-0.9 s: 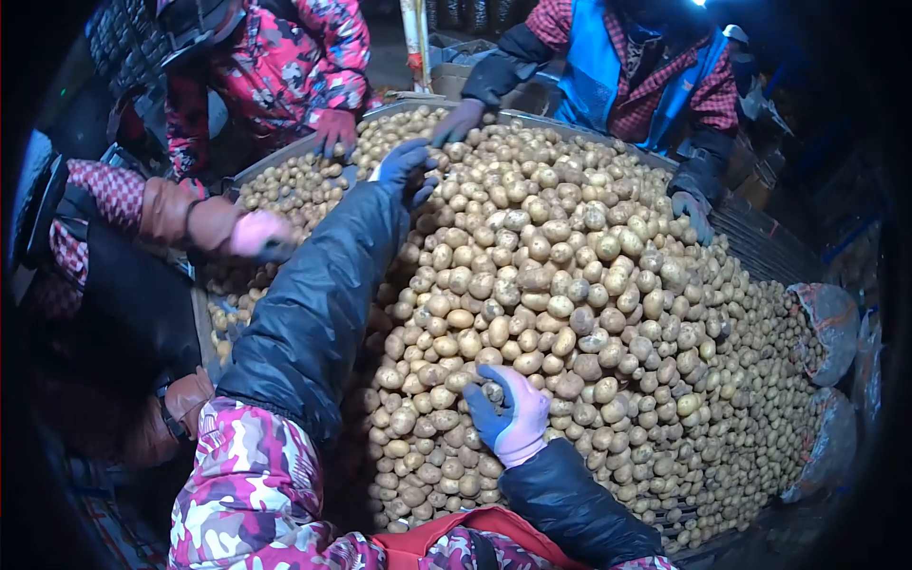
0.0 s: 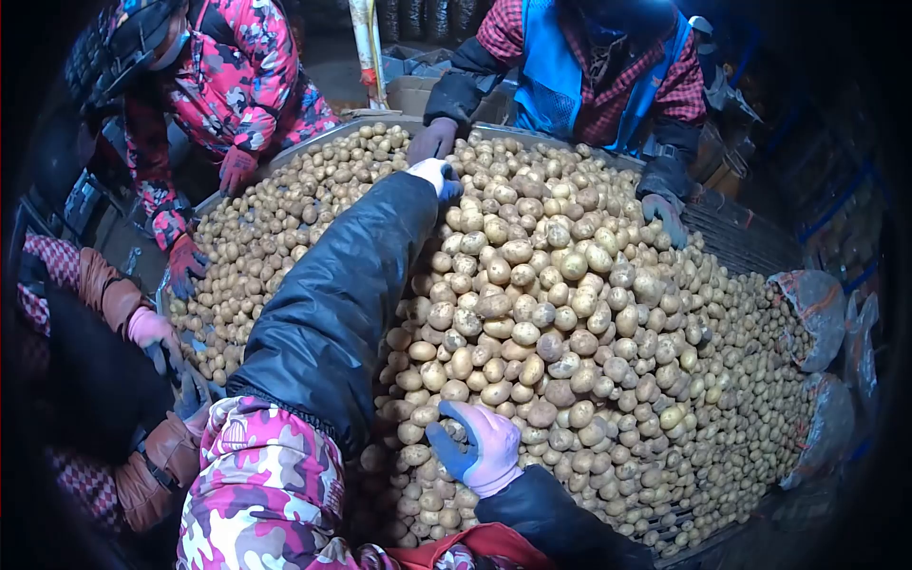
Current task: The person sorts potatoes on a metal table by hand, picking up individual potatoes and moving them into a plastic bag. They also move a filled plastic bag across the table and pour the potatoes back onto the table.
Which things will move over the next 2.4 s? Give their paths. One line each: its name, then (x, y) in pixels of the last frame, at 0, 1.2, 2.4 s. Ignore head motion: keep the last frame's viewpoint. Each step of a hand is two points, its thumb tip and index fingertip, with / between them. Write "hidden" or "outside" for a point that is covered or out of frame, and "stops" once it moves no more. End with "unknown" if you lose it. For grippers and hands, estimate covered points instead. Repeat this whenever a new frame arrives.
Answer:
left hand: (457, 191)/(451, 185) (368, 527)/(392, 512) (385, 461)/(374, 431)
right hand: (429, 428)/(443, 407) (362, 524)/(369, 513) (479, 520)/(485, 492)

